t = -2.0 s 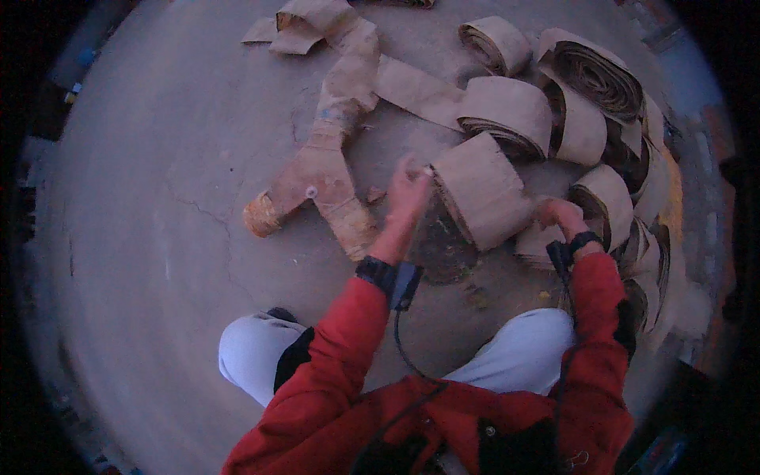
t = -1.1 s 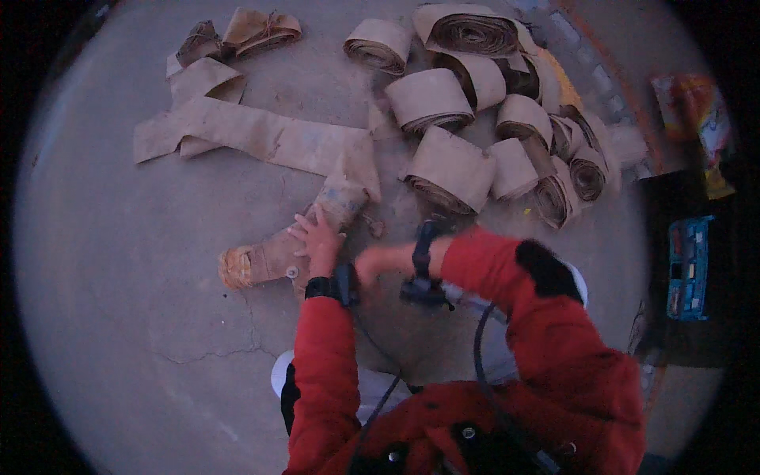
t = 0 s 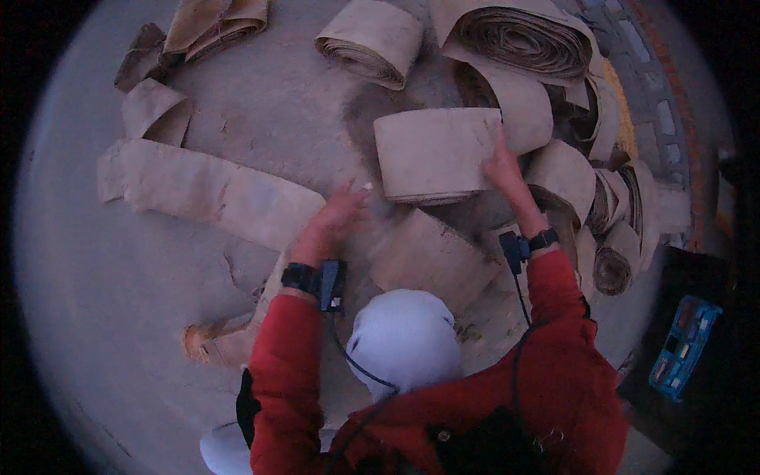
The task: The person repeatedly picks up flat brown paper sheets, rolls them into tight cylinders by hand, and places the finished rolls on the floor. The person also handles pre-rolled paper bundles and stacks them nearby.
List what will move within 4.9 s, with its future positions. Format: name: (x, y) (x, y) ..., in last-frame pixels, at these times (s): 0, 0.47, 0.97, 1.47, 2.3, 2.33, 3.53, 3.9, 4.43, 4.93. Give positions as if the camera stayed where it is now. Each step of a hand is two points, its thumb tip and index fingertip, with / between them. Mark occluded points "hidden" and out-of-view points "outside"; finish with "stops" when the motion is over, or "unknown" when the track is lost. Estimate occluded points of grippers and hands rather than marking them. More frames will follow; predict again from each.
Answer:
large brown paper roll: (437, 154) (420, 154) (430, 165) (424, 120) (424, 136) (425, 137) (453, 131) stops
small brown paper roll: (369, 43) (369, 43) (369, 43) (369, 43) (369, 43) (369, 43) (378, 39) (393, 45) (407, 54) (407, 54)
Y-shaped pipe fitting: (232, 344) (232, 344) (232, 344) (232, 344) (232, 344) (232, 344) (232, 344) (232, 344) (232, 344) (251, 371)
left hand: (368, 187)/(352, 179) (400, 188)/(378, 178) (390, 184)/(392, 186) (392, 165)/(364, 146) (407, 158)/(383, 141) (411, 162)/(388, 145) (242, 254)/(241, 247) (185, 295)/(184, 283) (185, 330)/(182, 325) (221, 328)/(217, 326)
right hand: (483, 161)/(498, 115) (444, 151)/(425, 106) (445, 156)/(440, 128) (467, 132)/(464, 94) (449, 145)/(470, 121) (453, 144)/(471, 119) (373, 58)/(370, 38) (412, 67)/(400, 50) (226, 261)/(218, 245) (279, 315)/(281, 303)

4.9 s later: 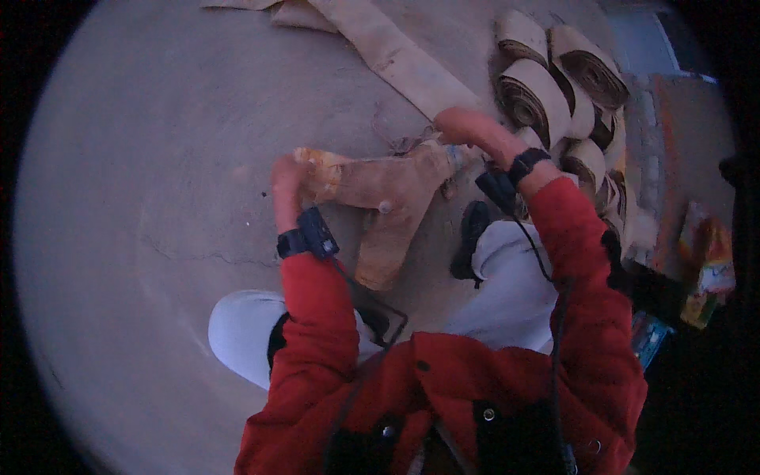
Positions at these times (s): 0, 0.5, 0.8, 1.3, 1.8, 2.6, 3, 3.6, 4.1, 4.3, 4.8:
Y-shaped pipe fitting: (389, 188) (425, 194) (467, 189) (436, 190) (493, 185) (430, 161) (429, 155) (437, 164) (392, 172) (382, 175) (367, 177)
long flat brown paper strip: (386, 50) (386, 50) (386, 50) (386, 50) outside (397, 104) stops
left hand: (312, 162)/(298, 164) (362, 169)/(348, 160) (377, 157)/(357, 149) (379, 149)/(368, 145) (395, 157)/(375, 147) (485, 216)/(481, 202) (330, 171)/(317, 172) (354, 242)/(345, 218) (333, 263)/(318, 236) (312, 252)/(300, 229) (294, 257)/(288, 247)
right hand: (445, 140)/(440, 135) (458, 150)/(447, 139) (454, 124)/(444, 111) (492, 144)/(496, 156) (458, 93)/(444, 84) (468, 182)/(454, 152) (489, 176)/(470, 159) (527, 184)/(507, 163) (487, 198)/(476, 182) (464, 208)/(457, 193) (438, 165)/(420, 154)

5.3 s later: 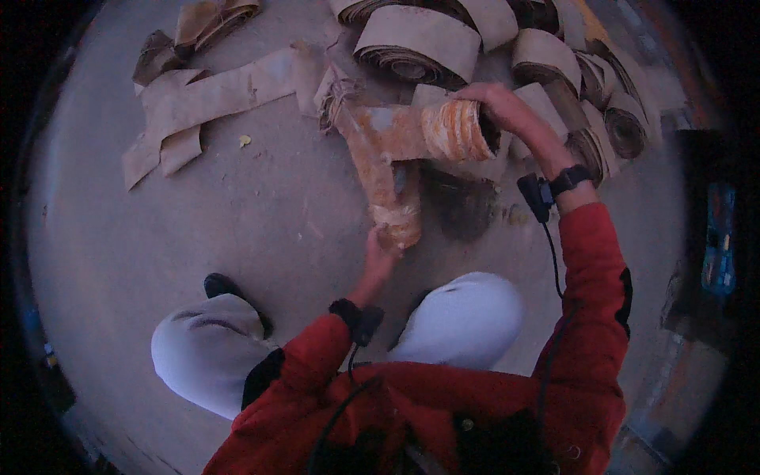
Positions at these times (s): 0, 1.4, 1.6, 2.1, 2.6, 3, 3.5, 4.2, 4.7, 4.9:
Y-shaped pipe fitting: (386, 140) (426, 86) stops
long flat brown paper strip: (214, 97) (155, 60) (167, 70) (135, 61) (66, 91) (117, 116) (120, 107) (176, 100) (192, 114) (194, 118)
left hand: (399, 246)/(387, 225) (183, 113)/(191, 117) (187, 122)/(193, 128) (144, 120)/(150, 116) (77, 114)/(86, 103) (136, 143)/(139, 138) (129, 137)/(141, 140) (180, 122)/(178, 118) (201, 129)/(198, 127) (202, 131)/(198, 128)
right hand: (477, 107)/(455, 97) (277, 13)/(278, 12) (255, 27)/(256, 25) (168, 83)/(171, 69) (118, 58)/(122, 48) (158, 99)/(161, 88) (153, 64)/(162, 46) (209, 28)/(228, 28) (224, 27)/(235, 37) (235, 18)/(242, 18)

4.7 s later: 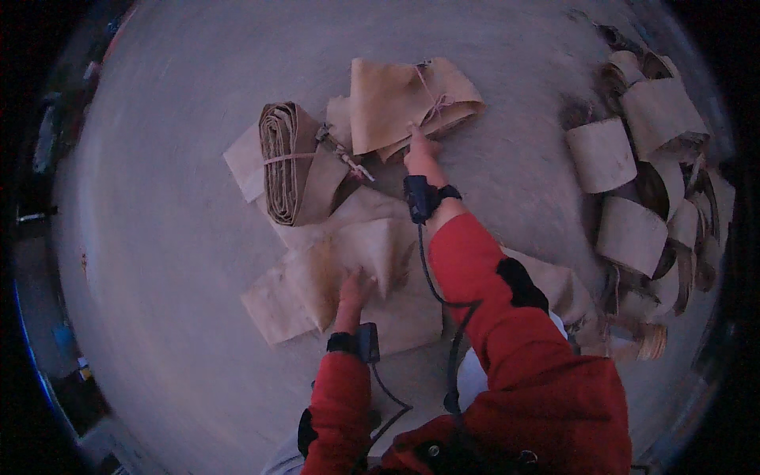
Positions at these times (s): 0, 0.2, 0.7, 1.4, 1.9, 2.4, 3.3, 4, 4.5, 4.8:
long flat brown paper strip: (359, 255) (360, 258) (358, 255) (396, 264) (396, 264) (396, 264) (396, 264) (324, 304) (313, 351) (356, 393)
loose tied orange-tan paper bundle: (412, 103) (412, 90) (469, 76) (478, 144) (525, 197) (571, 193) (519, 184) stops
tightly folded tied brown paper bundle: (294, 163) (294, 163) (294, 163) (294, 163) (294, 163) (294, 163) (294, 163) (294, 163) (303, 173) (315, 159)
left hand: (375, 281)/(360, 264) (376, 283)/(360, 266) (370, 280)/(359, 266) (362, 232)/(352, 207) (373, 257)/(349, 227) (367, 263)/(353, 240) (346, 268)/(334, 252) (341, 301)/(330, 294) (319, 276)/(311, 268) (330, 278)/(318, 269)
right hand: (412, 123)/(419, 139) (429, 113)/(436, 114) (494, 125)/(500, 109) (517, 147)/(514, 127) (540, 186)/(542, 167) (583, 181)/(583, 164) (568, 141)/(567, 127) (357, 266)/(361, 222) (304, 216)/(315, 174) (311, 202)/(333, 158)

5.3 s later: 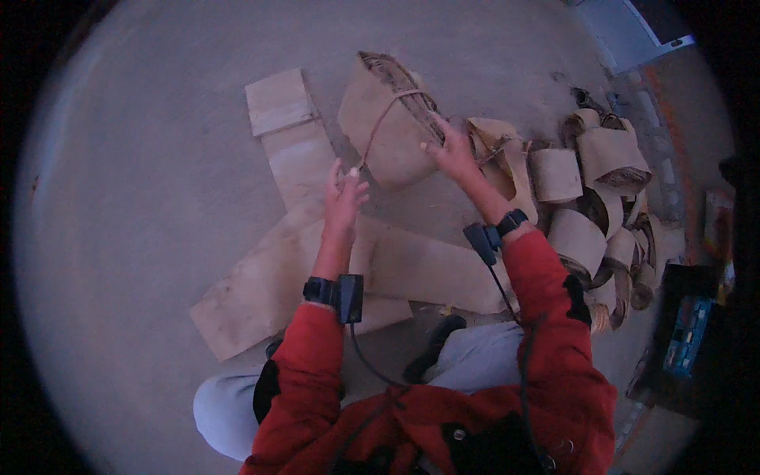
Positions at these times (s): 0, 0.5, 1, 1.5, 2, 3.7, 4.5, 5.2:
loose tied orange-tan paper bundle: (501, 160) (501, 160) (501, 160) (501, 160) (501, 160) (460, 161) (466, 162) (469, 180)
tightly folded tied brown paper bundle: (389, 119) (398, 157) (398, 189) (390, 193) (453, 175) (369, 176) (374, 171) (371, 170)
left hand: (350, 171)/(342, 165) (370, 188)/(374, 180) (352, 213)/(355, 192) (353, 207)/(359, 187) (368, 198)/(367, 185) (384, 164)/(356, 143) (401, 161)/(366, 117) (367, 163)/(354, 146)
right hand: (426, 147)/(432, 118) (397, 224)/(388, 200) (444, 184)/(439, 162) (437, 203)/(440, 172) (476, 191)/(497, 151) (460, 203)/(468, 187) (477, 206)/(483, 182) (516, 257)/(510, 261)

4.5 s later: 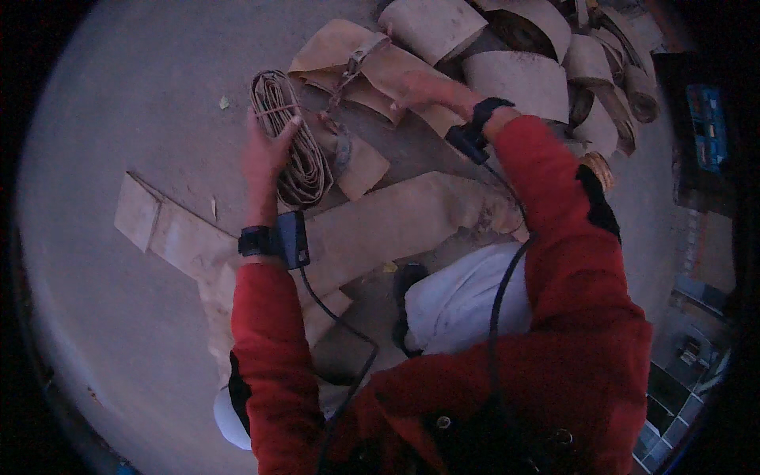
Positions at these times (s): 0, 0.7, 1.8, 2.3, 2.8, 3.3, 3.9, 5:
long flat brown paper strip: (323, 243) (323, 243) (323, 243) (323, 243) (323, 243) (240, 267) (239, 258) (239, 258)
loose tied orange-tan paper bundle: (368, 69) (385, 80) (369, 78) stops
tightly folded tied brown paper bundle: (291, 137) (289, 137) (301, 138) (300, 123) (286, 142) stops
left hand: (297, 119)/(251, 107) (274, 141)/(259, 134) (308, 179)/(278, 158) (284, 220)/(273, 194) (237, 286)/(227, 263) (247, 299)/(235, 281) (301, 307)/(278, 281) (307, 318)/(293, 300)
right hand: (400, 100)/(392, 76) (469, 121)/(468, 127) (372, 149)/(364, 121) (343, 105)/(329, 87) (195, 195)/(193, 143) (272, 294)/(279, 259) (298, 310)/(300, 286) (284, 208)/(335, 145)

